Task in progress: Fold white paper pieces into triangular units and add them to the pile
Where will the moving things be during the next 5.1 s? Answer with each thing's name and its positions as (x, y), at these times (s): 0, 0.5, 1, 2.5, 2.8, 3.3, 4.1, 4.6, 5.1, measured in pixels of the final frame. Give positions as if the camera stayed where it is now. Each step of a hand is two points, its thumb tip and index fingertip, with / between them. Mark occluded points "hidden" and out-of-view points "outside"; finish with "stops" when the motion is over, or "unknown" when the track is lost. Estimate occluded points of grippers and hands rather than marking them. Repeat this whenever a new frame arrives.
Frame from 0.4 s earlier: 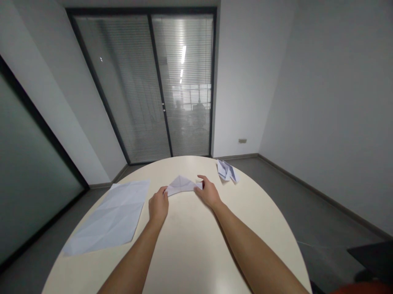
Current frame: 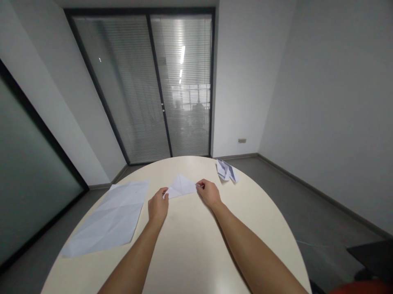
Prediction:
left hand: (166, 194)/(167, 189) (168, 196)/(168, 190) (167, 196)/(168, 192) (169, 193)/(171, 193) (169, 193)/(171, 194) (171, 193)/(173, 193) (169, 191)/(171, 191) (171, 191)/(172, 189) (176, 194)/(174, 190)
right hand: (198, 187)/(197, 186) (199, 188)/(196, 190) (193, 192)/(191, 196) (194, 190)/(195, 190) (198, 189)/(197, 190) (200, 188)/(198, 186) (202, 187)/(196, 183) (199, 182)/(193, 177) (188, 189)/(183, 188)

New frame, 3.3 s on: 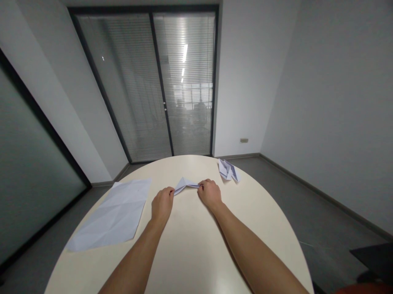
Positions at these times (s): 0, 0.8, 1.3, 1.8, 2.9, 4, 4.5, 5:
small folded white paper: (185, 184) (186, 185) (185, 185) (183, 188) (184, 192) (185, 197) (185, 193) (184, 192)
left hand: (173, 192)/(174, 192) (171, 190)/(173, 189) (172, 189)/(174, 188) (177, 192)/(176, 189) (181, 197)/(181, 193) (184, 203)/(187, 198) (180, 197)/(182, 194) (183, 201)/(187, 198)
right hand: (202, 187)/(199, 185) (203, 186)/(197, 182) (201, 181)/(195, 176) (190, 187)/(185, 186) (185, 201)/(183, 185) (189, 200)/(186, 189) (189, 196)/(187, 188) (187, 201)/(187, 190)

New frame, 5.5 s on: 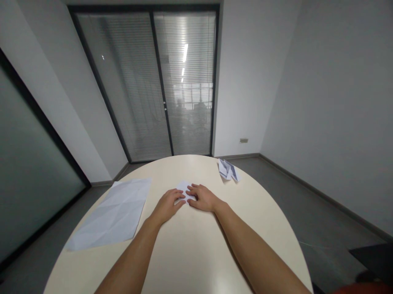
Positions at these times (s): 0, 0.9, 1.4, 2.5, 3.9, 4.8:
small folded white paper: (184, 192) (184, 191) (185, 193) (186, 198) (189, 202) (189, 206)
left hand: (184, 201)/(186, 198) (182, 195)/(183, 195) (180, 195)/(183, 195) (176, 192)/(178, 191) (181, 203)/(185, 196) (183, 200)/(183, 196)
right hand: (188, 202)/(184, 194) (188, 197)/(186, 195) (189, 192)/(191, 195) (193, 193)/(187, 184) (197, 188)/(196, 190) (189, 189)/(188, 186)

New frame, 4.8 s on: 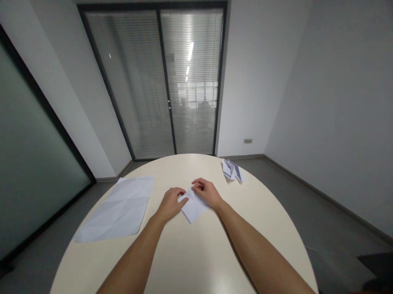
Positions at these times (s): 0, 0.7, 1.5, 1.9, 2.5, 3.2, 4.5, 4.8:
small folded white paper: (192, 205) (188, 192) (186, 187) (187, 186) (188, 189) (187, 189) (187, 193) (187, 193)
left hand: (186, 199)/(186, 194) (178, 187)/(178, 188) (177, 186)/(174, 175) (175, 189)/(179, 187) (180, 191)/(183, 191) (177, 191)/(179, 188) (183, 197)/(186, 190) (185, 198)/(186, 190)
right hand: (193, 188)/(192, 185) (195, 186)/(195, 177) (197, 190)/(194, 190) (200, 188)/(193, 185) (199, 191)/(193, 191) (196, 190)/(191, 183) (194, 193)/(190, 192) (194, 192)/(190, 191)

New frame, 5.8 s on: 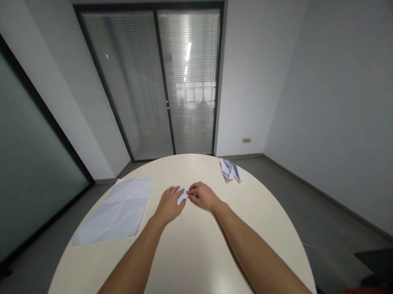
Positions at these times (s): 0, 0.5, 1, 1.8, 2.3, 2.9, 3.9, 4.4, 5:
left hand: (184, 199)/(185, 190) (184, 198)/(185, 190) (183, 196)/(184, 191) (184, 195)/(185, 188) (180, 191)/(179, 181) (182, 196)/(188, 190) (182, 197)/(184, 192) (185, 200)/(186, 195) (187, 202)/(186, 197)
right hand: (189, 196)/(186, 194) (188, 195)/(186, 193) (187, 196)/(187, 192) (187, 193)/(188, 191) (191, 186)/(189, 186) (192, 187)/(190, 187) (188, 198)/(187, 199) (189, 200)/(184, 192) (190, 195)/(188, 194)

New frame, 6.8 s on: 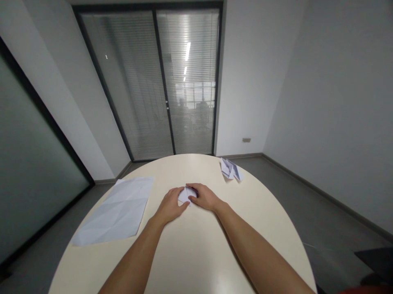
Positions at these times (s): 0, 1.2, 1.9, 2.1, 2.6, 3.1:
small folded white paper: (186, 195) (185, 190) (185, 190) (185, 191) (184, 190) (184, 187)
left hand: (187, 202)/(185, 188) (181, 187)/(183, 184) (179, 186)/(180, 186) (178, 186)/(179, 185) (173, 184)/(173, 184) (167, 183)/(167, 182)
right hand: (191, 198)/(185, 185) (187, 186)/(184, 186) (188, 185)/(186, 185) (190, 183)/(188, 183) (197, 184)/(189, 181) (203, 182)/(197, 178)

